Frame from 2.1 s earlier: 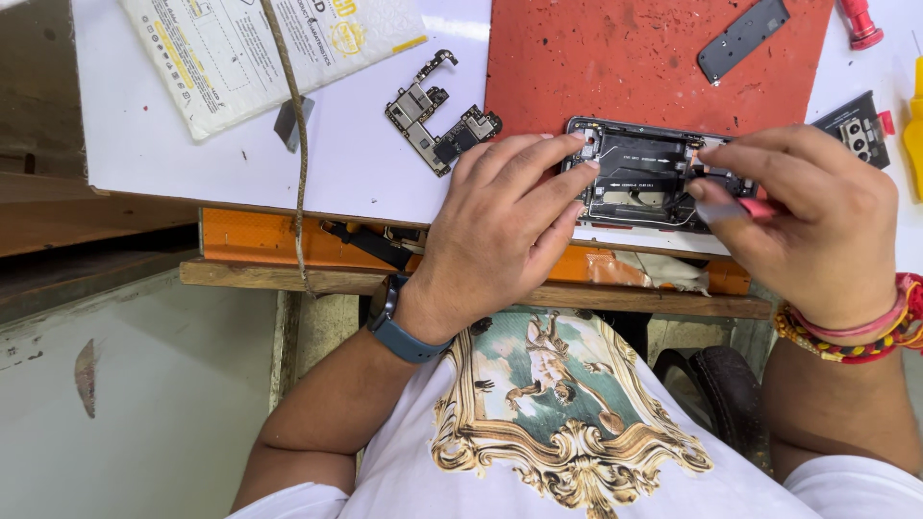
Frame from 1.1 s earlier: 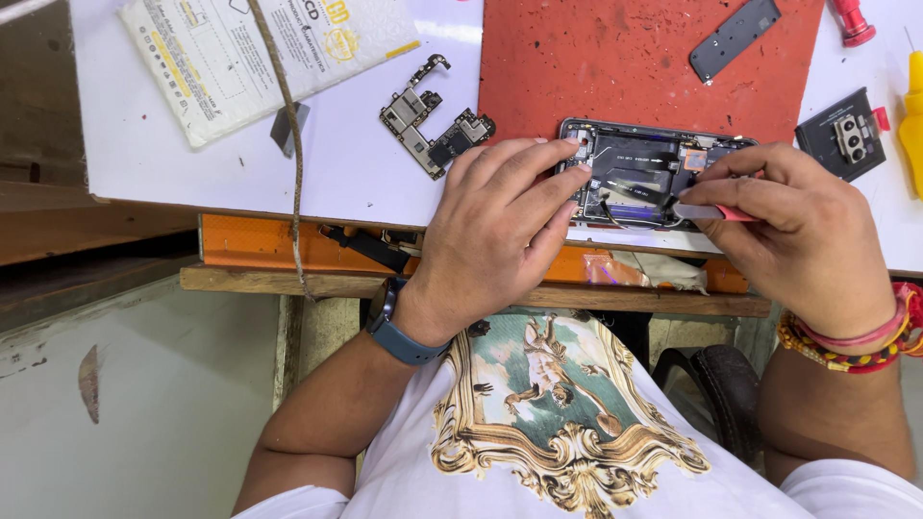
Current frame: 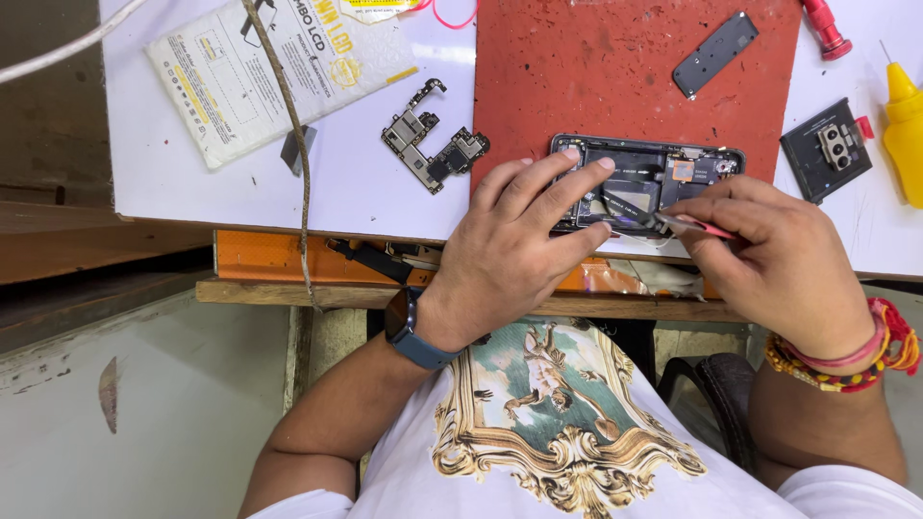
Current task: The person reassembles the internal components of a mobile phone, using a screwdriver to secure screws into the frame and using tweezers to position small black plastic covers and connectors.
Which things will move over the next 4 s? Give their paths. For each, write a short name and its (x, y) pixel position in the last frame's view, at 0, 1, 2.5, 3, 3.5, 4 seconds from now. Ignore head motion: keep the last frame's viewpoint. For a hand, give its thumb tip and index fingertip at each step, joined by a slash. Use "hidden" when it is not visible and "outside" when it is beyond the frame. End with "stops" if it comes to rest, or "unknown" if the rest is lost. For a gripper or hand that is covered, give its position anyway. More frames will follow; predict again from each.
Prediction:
red-handled metal pry tool: (710, 229) (700, 252) (846, 150) (745, 108) stops
black ribbon cable with white print: (629, 209) (622, 211) (647, 204) (647, 204) (649, 212) (604, 196)
left hand: (587, 246)/(606, 229) (616, 241)/(617, 223) (532, 230)/(543, 214) (535, 235)/(545, 217) (539, 232)/(545, 214) (566, 250)/(571, 218)
right hand: (697, 238)/(677, 212) (696, 257)/(668, 219) (790, 158)/(802, 139) (699, 204)/(690, 174) (666, 219)/(663, 203) (623, 208)/(610, 191)

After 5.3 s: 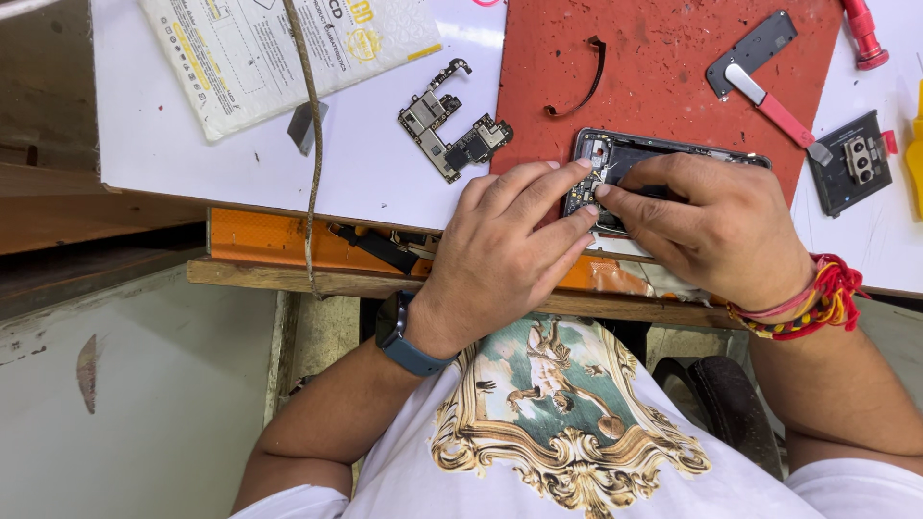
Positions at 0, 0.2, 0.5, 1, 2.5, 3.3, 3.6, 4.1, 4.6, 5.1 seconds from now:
left hand: (585, 241)/(591, 214) (585, 243)/(592, 215) (585, 243)/(590, 214) (591, 242)/(595, 214) (589, 245)/(592, 217) (589, 244)/(591, 221) (590, 244)/(593, 217) (591, 246)/(592, 218) (591, 248)/(594, 212) (592, 245)/(597, 194)
right hand: (624, 214)/(606, 195) (631, 216)/(607, 194) (629, 213)/(606, 195) (638, 213)/(613, 196) (642, 218)/(615, 199) (640, 225)/(611, 200) (640, 211)/(618, 200) (643, 216)/(611, 195) (649, 226)/(617, 199) (756, 211)/(769, 192)

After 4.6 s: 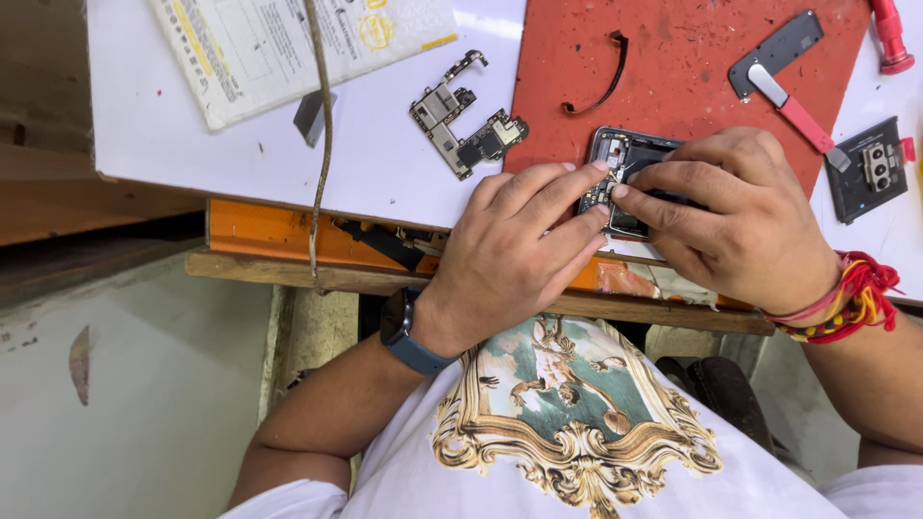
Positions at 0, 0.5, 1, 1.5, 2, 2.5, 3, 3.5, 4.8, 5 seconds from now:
curved black flex cable: (613, 84) (613, 84) (613, 84) (613, 84) (613, 84) (615, 80) (640, 167) hidden hidden hidden
left hand: (597, 243)/(600, 207) (598, 240)/(604, 189) (596, 237)/(599, 190) (598, 239)/(606, 189) (602, 242)/(606, 187) (595, 241)/(597, 196) (575, 224)/(570, 183) (579, 230)/(582, 202) (580, 229)/(592, 208) (578, 227)/(593, 206)
right hand: (655, 221)/(623, 194) (762, 208)/(775, 189) (820, 177)/(830, 149) (911, 156)/(904, 132) (794, 157)/(801, 145) (597, 123)/(589, 104) (610, 194)/(610, 196) (592, 233)/(604, 210) (630, 211)/(621, 190) (630, 211)/(613, 193)

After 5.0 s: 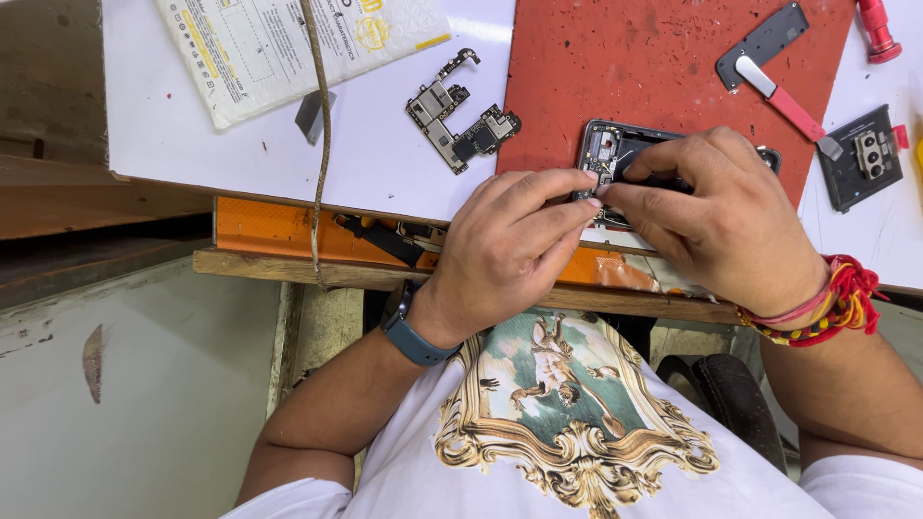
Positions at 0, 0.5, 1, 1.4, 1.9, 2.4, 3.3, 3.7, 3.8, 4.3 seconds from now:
left hand: (578, 225)/(592, 204) (601, 253)/(600, 232) (570, 245)/(594, 228) (552, 232)/(597, 199) (554, 230)/(597, 201) (561, 234)/(597, 203) (570, 239)/(596, 207) (569, 236)/(598, 199) (569, 232)/(600, 188) (572, 234)/(598, 197)
right hand: (630, 210)/(613, 192) (628, 234)/(630, 215) (622, 253)/(608, 226) (646, 229)/(619, 207) (639, 239)/(614, 210) (637, 241)/(613, 206) (636, 240)/(613, 206) (634, 244)/(613, 207) (637, 241)/(614, 207) (641, 233)/(617, 204)

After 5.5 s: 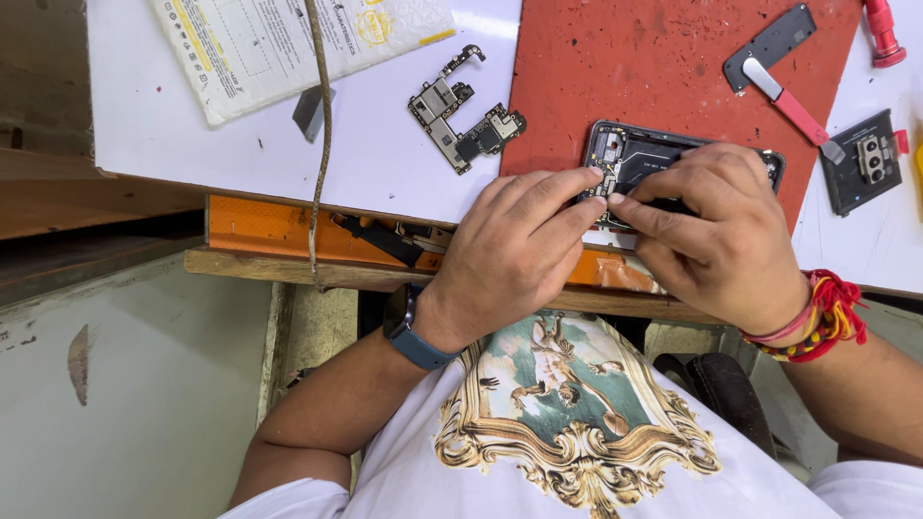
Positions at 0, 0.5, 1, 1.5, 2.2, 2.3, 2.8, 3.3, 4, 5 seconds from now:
left hand: (576, 234)/(599, 198) (579, 232)/(600, 197) (579, 234)/(602, 199) (578, 233)/(598, 200) (580, 235)/(599, 200) (580, 234)/(598, 202) (607, 251)/(609, 216) (606, 256)/(608, 231) (599, 236)/(597, 216) (594, 233)/(594, 211)
right hand: (643, 235)/(619, 205) (637, 235)/(617, 201) (623, 240)/(611, 205) (638, 233)/(618, 202) (642, 212)/(647, 195) (643, 211)/(650, 192) (651, 232)/(671, 224) (660, 229)/(711, 214) (660, 221)/(636, 195) (629, 236)/(610, 194)

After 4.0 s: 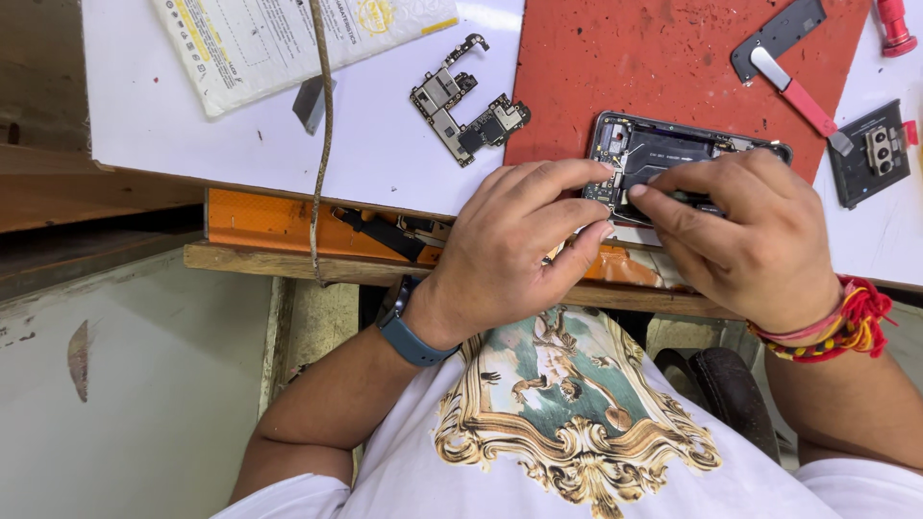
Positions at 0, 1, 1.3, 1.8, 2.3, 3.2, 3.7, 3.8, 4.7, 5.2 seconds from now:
opened phone frame: (687, 174) (683, 175) (683, 175) (678, 176) (679, 178) (677, 179) (684, 185) (683, 186) (686, 197) (696, 194)
left hand: (601, 234)/(600, 213) (597, 230)/(596, 208) (599, 231)/(598, 209) (595, 232)/(593, 210) (596, 232)/(594, 210) (594, 234)/(590, 209) (597, 234)/(600, 197) (605, 238)/(609, 191) (602, 243)/(611, 202) (588, 239)/(605, 207)
right hand: (663, 218)/(639, 192) (631, 234)/(613, 191) (627, 240)/(615, 194) (637, 226)/(615, 191) (624, 233)/(612, 191) (602, 250)/(613, 221) (699, 215)/(713, 169) (731, 208)/(763, 162) (801, 97)/(849, 49) (834, 36)/outside

